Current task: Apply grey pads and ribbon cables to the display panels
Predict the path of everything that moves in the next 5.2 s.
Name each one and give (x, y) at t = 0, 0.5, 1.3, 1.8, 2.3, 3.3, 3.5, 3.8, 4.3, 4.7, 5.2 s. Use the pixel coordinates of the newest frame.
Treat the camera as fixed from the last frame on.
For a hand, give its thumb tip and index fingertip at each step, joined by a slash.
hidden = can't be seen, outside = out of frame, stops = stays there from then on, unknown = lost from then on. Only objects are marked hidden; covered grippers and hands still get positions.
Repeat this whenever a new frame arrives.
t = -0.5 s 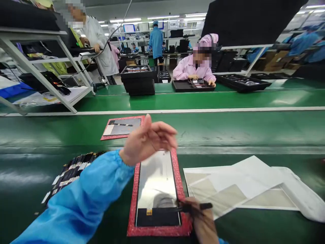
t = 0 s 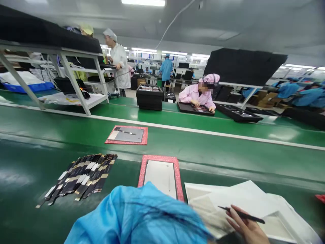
black tweezers: (244, 216) (243, 211) (230, 207) hidden hidden (201, 239) stops
grey pad: hidden hidden (208, 218) (196, 214) (183, 209) (165, 227) (165, 227) (164, 226) (164, 225) stops
right hand: (230, 206)/(229, 205) (233, 206)/(235, 206) (223, 201)/(225, 205) unknown

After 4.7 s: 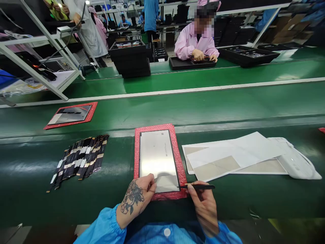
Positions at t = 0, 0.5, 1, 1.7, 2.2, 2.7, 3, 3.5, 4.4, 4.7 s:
black tweezers: (198, 186) (197, 187) (212, 206) hidden hidden (189, 186) (185, 193) (157, 175) (154, 172) (155, 172)
grey pad: (167, 183) (167, 182) (165, 183) (160, 185) stops
black ribbon cable: hidden hidden hidden hidden hidden (83, 159) (72, 157) (150, 158) (159, 162) (158, 161)
left hand: (153, 184)/(151, 190) (152, 183)/(151, 189) (150, 187)/(154, 183) (144, 184)/(144, 167) (90, 169)/(88, 171) (81, 168)/(83, 169) (75, 166)/(74, 172) (153, 174)/(148, 179) (145, 190)/(151, 187) (145, 191)/(152, 188)
right hand: (188, 185)/(191, 184) (188, 186)/(191, 184) (202, 203)/(195, 200) unknown

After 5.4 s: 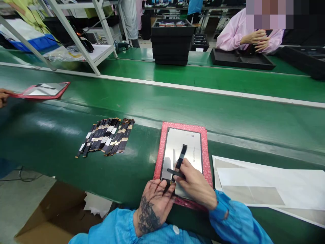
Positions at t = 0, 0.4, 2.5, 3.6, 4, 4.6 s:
black tweezers: (176, 174) (211, 192) (260, 210) (315, 213) (317, 214) (318, 215)
display panel on pink bubble wrap: (183, 160) (182, 164) (149, 95) stops
black ribbon cable: (180, 161) (152, 90) stops
white backing sheet with grey pads: (272, 187) (272, 187) (272, 187) (290, 193) (288, 192) (282, 190)
left hand: (171, 195)/(175, 184) (159, 177)/(157, 172) (216, 155)/(220, 151) (249, 200)/(276, 187) (255, 204)/(277, 188) (256, 204)/(277, 190)
right hand: (179, 174)/(175, 171) (209, 189)/(207, 182) (244, 203)/(232, 193) (302, 203)/(293, 203) (302, 204)/(292, 204) (304, 204)/(295, 205)

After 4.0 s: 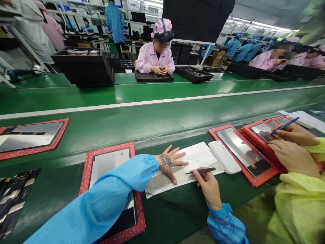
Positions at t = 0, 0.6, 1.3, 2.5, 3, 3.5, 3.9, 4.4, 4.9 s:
black tweezers: (202, 171) (201, 172) (203, 213) (159, 207) (157, 208) (158, 211) stops
grey pad: hidden hidden (165, 210) (117, 222) (120, 217) stops
left hand: (177, 187)/(188, 164) (178, 187)/(189, 165) (181, 174)/(190, 166) (101, 230)/(100, 232) (103, 225)/(103, 234) (102, 227)/(101, 238) (103, 226)/(100, 239) (103, 226)/(101, 239) (102, 226)/(102, 237)
right hand: (193, 170)/(195, 170) (192, 170)/(195, 171) (186, 213)/(190, 208) (145, 214)/(155, 204) (146, 210)/(151, 207) (147, 213)/(150, 210) stops

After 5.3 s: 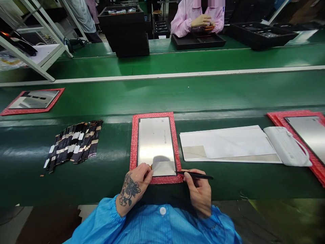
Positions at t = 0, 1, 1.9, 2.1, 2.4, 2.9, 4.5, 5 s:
black tweezers: (196, 175) (196, 175) (201, 175) (209, 178) (209, 177) (197, 172) (181, 162) (182, 162)
grey pad: (164, 167) (164, 168) (167, 168) (166, 167) (163, 169) (165, 168) (151, 167) (151, 167)
left hand: (150, 170)/(149, 177) (146, 168)/(147, 168) (172, 170)/(177, 157) (175, 174)/(180, 161) (173, 204)/(178, 194) (167, 185)/(173, 176) (152, 166)/(151, 154) (121, 149)/(125, 147)
right hand: (185, 172)/(187, 171) (185, 172)/(186, 171) (191, 173)/(192, 171) (197, 173)/(199, 173) (198, 172)/(199, 171) (186, 172)/(188, 169) (172, 160)/(181, 162) unknown

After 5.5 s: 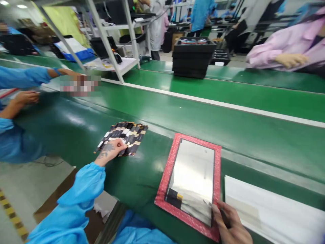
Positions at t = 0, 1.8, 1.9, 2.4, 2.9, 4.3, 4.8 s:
black tweezers: (221, 213) (190, 188) (189, 188) (188, 187) (188, 189) (200, 209) (221, 214)
display panel on pink bubble wrap: (192, 180) (192, 180) (192, 180) (192, 180) (192, 180) (180, 159) (173, 112)
grey pad: (196, 207) (196, 207) (196, 207) (196, 207) (196, 207) (169, 174) (157, 106)
black ribbon cable: (127, 140) (193, 175) (192, 175) (192, 173) (191, 175) (178, 151) (175, 107)
left hand: (126, 143)/(122, 149) (173, 199)/(180, 199) (171, 200)/(180, 199) (172, 199)/(180, 199) (172, 205)/(180, 201) (154, 150)/(154, 149) (162, 92)/(162, 95)
right hand: (212, 207)/(215, 204) (186, 187)/(187, 195) (185, 189)/(186, 196) (185, 188)/(187, 196) (185, 190)/(187, 197) (190, 222)/(187, 199) unknown

